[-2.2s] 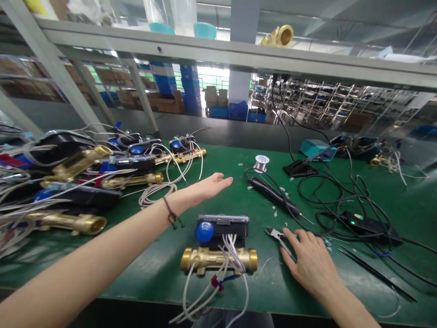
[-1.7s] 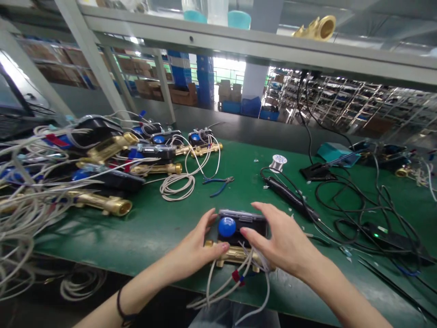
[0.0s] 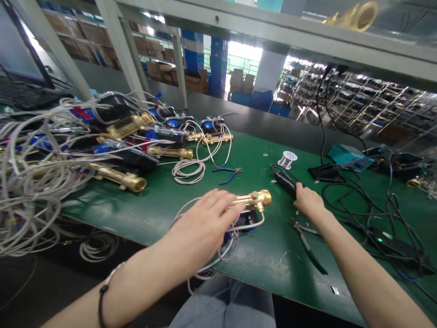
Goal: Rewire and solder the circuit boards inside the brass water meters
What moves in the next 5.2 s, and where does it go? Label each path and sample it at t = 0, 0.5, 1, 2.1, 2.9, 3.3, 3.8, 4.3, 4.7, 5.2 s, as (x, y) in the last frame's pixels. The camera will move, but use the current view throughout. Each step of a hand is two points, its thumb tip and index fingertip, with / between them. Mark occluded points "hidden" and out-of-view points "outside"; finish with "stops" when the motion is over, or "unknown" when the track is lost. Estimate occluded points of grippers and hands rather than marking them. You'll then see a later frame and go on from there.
brass water meter with black housing, blue cap and grey cables: (242, 210) (235, 212) (231, 212) (224, 211) (221, 211) (219, 211) (219, 209) (223, 209) (218, 208) (216, 208)
black electric screwdriver: (292, 190) (353, 166) hidden (262, 185) (268, 188) (251, 188) (259, 185) (270, 187) (258, 191) (255, 188)
left hand: (221, 226)/(242, 215) (222, 264)/(227, 260) (226, 263)/(231, 242) (228, 265)/(233, 241) (227, 265)/(233, 242) (227, 263)/(233, 242) (220, 231)/(227, 226) (224, 229)/(228, 232) (224, 238)/(231, 234) (223, 237)/(231, 236)
right hand: (298, 200)/(297, 191) (365, 149)/(356, 149) unknown

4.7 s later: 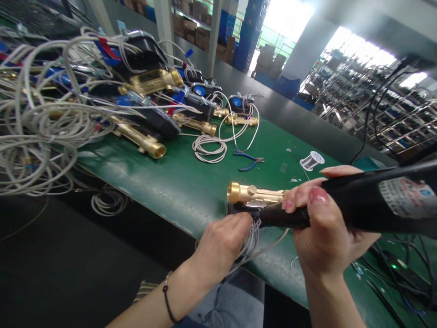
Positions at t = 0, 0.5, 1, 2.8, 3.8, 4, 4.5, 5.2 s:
brass water meter with black housing, blue cap and grey cables: (257, 200) (252, 199) (258, 201) (369, 206) (369, 206) (369, 206) (369, 206) (339, 230)
black electric screwdriver: (348, 200) (337, 194) (344, 187) (357, 215) (358, 230) stops
green-handled side cutters: (322, 241) (322, 241) (322, 241) (322, 241) (319, 239) (316, 241) (333, 244) (380, 251)
left hand: (246, 229)/(253, 226) (245, 228)/(252, 228) (251, 222)/(259, 221) (287, 154)/(281, 160) (282, 177)/(276, 176) (291, 180)/(274, 181) (290, 175)/(269, 179) (288, 200)/(261, 199)
right hand: (312, 190)/(327, 176) (307, 181)/(321, 171) (312, 178)/(317, 182) (352, 205)/(358, 201) (331, 258)/(326, 247) (325, 260)/(329, 268) unknown

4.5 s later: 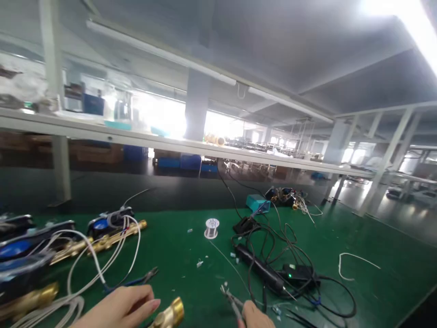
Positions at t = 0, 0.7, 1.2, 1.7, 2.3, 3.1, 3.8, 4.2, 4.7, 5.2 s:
brass water meter with black housing, blue cap and grey cables: (164, 321) outside outside outside outside outside outside outside outside outside
green-handled side cutters: outside (228, 326) outside outside outside outside outside outside outside outside
left hand: (160, 299)/(143, 323) outside outside outside outside outside outside outside outside outside

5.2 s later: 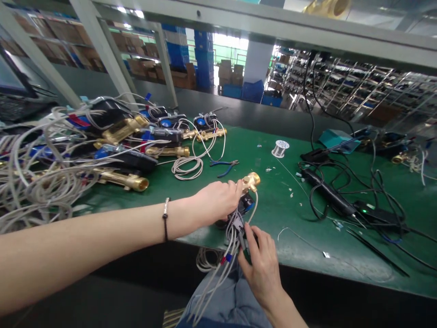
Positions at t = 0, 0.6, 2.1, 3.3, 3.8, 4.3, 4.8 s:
green-handled side cutters: (241, 234) (241, 233) (243, 230) (244, 225) (244, 225) (295, 221) (298, 218)
left hand: (226, 209)/(243, 184) (233, 193)/(241, 186) (232, 194)/(242, 184) (230, 206)/(240, 191) (235, 193)/(234, 196) (236, 192)/(233, 195) (232, 190)/(230, 194)
right hand: (244, 248)/(246, 225) (246, 247)/(246, 225) (247, 242)/(244, 220) (248, 238)/(245, 215) (248, 237)/(245, 215) (294, 233)/(295, 213) (334, 231)/(338, 226)

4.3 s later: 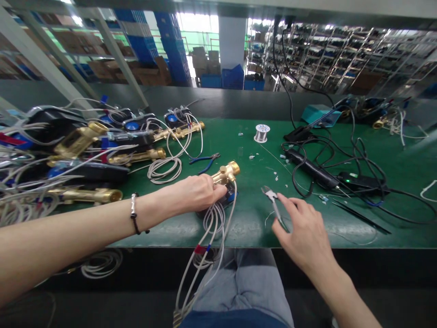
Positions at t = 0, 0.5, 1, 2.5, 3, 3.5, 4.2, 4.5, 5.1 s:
black tweezers: (362, 218) (362, 218) hidden (224, 218) (231, 218) (229, 212) (257, 222) (292, 221) (227, 212)
left hand: (211, 188)/(210, 191) (209, 186)/(208, 190) (208, 189)/(210, 190) (210, 192)/(207, 193) (209, 190)/(208, 192) (210, 190)/(209, 192) (206, 202)/(213, 191) (203, 205)/(215, 189) (214, 210)/(214, 191)
right hand: (277, 218)/(277, 197) (317, 207)/(321, 202) unknown

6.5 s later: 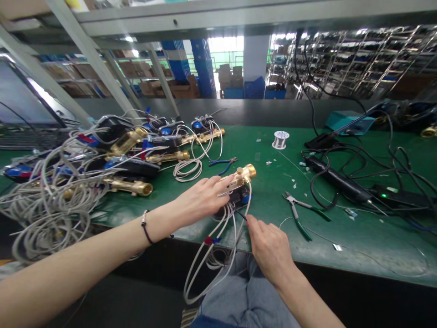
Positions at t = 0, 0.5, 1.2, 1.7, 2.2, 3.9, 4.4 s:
brass water meter with black housing, blue cap and grey cables: (231, 189) (232, 188) (229, 190) (228, 188) (226, 188) hidden (242, 199)
black tweezers: (243, 216) (351, 226) (371, 230) stops
left hand: (223, 201)/(224, 201) (226, 198)/(226, 200) (228, 193)/(230, 193) (224, 190)/(230, 184) (220, 189)/(226, 189) unknown
right hand: (252, 226)/(247, 218) (357, 248)/(360, 235) (244, 207)/(244, 202) (234, 194)/(234, 196) (270, 175)/(274, 182) unknown

